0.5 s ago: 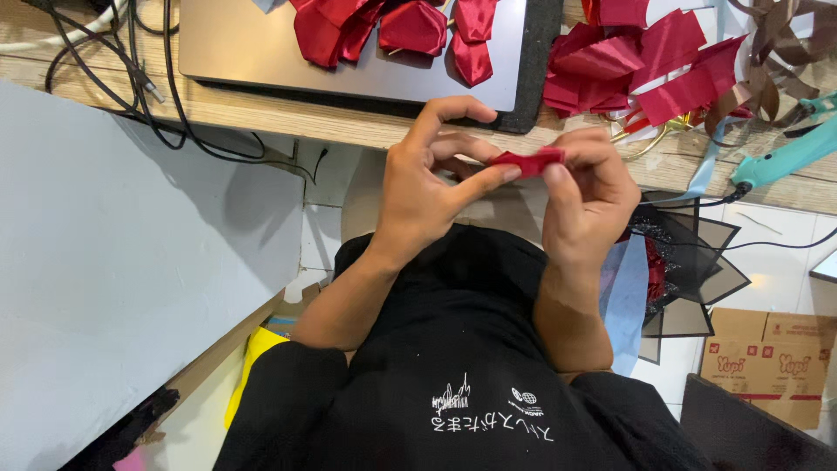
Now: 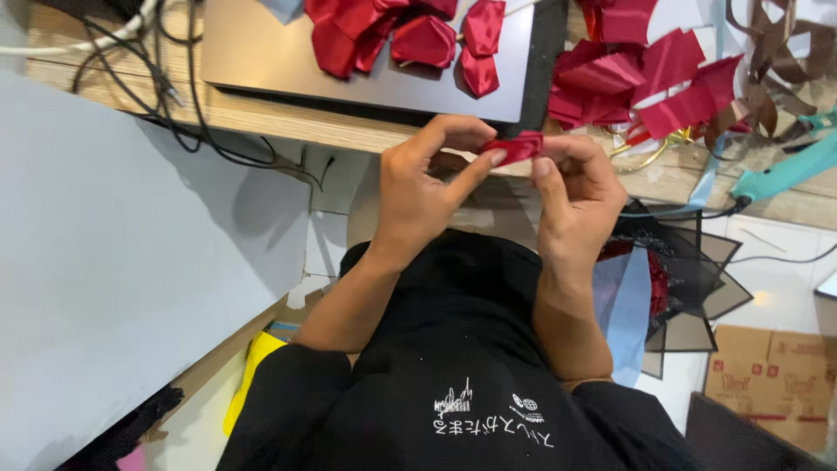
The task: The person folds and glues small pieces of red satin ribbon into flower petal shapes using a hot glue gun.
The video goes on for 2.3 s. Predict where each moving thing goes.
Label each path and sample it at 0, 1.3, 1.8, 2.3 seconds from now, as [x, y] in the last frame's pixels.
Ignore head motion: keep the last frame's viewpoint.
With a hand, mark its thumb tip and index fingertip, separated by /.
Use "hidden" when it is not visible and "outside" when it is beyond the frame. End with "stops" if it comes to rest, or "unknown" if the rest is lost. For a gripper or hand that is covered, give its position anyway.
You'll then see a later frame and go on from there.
folded red satin petal: [514, 148] [442, 67] [464, 70] [454, 78]
left hand: [502, 152]/[491, 128] [466, 88]/[457, 59] [500, 115]/[494, 93] [459, 94]/[444, 65]
right hand: [540, 153]/[545, 145] [556, 149]/[544, 157] [564, 116]/[596, 91] [602, 118]/[608, 103]

